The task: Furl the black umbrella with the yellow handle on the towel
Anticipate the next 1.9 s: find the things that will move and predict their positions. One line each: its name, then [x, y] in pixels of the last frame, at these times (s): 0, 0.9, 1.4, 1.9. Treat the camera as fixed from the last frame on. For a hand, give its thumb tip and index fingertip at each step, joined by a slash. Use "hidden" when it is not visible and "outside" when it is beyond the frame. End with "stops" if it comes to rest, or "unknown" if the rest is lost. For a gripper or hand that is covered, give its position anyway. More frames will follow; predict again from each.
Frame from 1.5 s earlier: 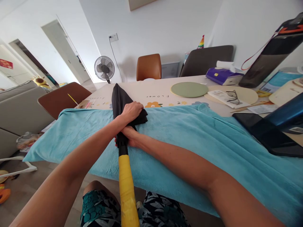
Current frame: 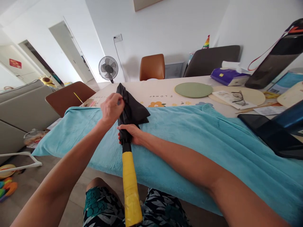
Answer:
left hand: [120, 99]/[123, 99] [100, 122]/[99, 121] [91, 123]/[92, 122] [117, 109]/[115, 107]
right hand: [117, 129]/[119, 129] [118, 124]/[120, 128] [117, 127]/[121, 129] [126, 127]/[129, 126]

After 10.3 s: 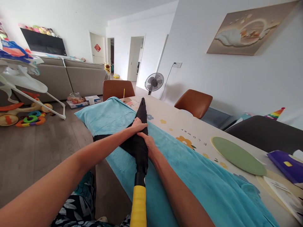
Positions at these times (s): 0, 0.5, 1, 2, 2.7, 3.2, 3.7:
black umbrella with yellow handle: [141, 140] [146, 137] [145, 138] [143, 132] [147, 133] [152, 129] [149, 129]
right hand: [138, 133]/[137, 134] [144, 130]/[140, 131] [139, 135]/[138, 137] [139, 132]/[136, 135] [141, 131]/[141, 135] [151, 127]/[146, 131] [147, 129]/[144, 135]

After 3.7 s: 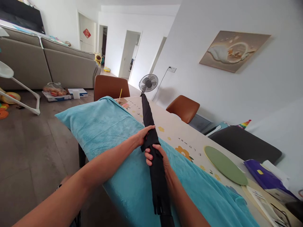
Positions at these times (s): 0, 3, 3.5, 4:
left hand: [154, 124]/[157, 130] [130, 132]/[134, 135] [155, 128]/[153, 130] unknown
right hand: [152, 144]/[148, 151] [157, 139]/[159, 150] [155, 140]/[158, 151] [143, 150]/[149, 147]

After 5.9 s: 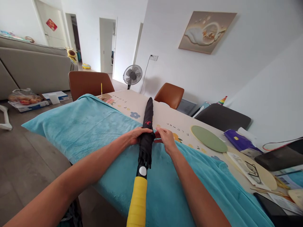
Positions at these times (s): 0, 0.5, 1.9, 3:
black umbrella with yellow handle: [146, 137] [146, 138] [141, 138] [129, 131]
left hand: [153, 132]/[152, 132] [156, 137]/[154, 132] [104, 191]/[118, 169] [67, 179]/[67, 161]
right hand: [156, 128]/[156, 133] [152, 130]/[150, 134] [150, 136]/[152, 136] [150, 136]/[151, 135]

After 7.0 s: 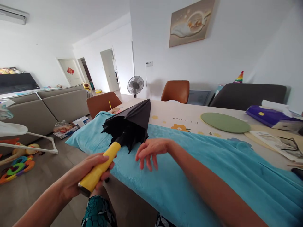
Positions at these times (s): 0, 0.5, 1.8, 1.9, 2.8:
black umbrella with yellow handle: [131, 124] [135, 128] [141, 129] stops
left hand: [110, 155]/[115, 158] [136, 176]/[133, 157] [98, 181]/[96, 188] [96, 182]/[96, 189] [113, 139]/[111, 137]
right hand: [142, 155]/[139, 160] [131, 144]/[134, 148] [137, 146]/[135, 146] stops

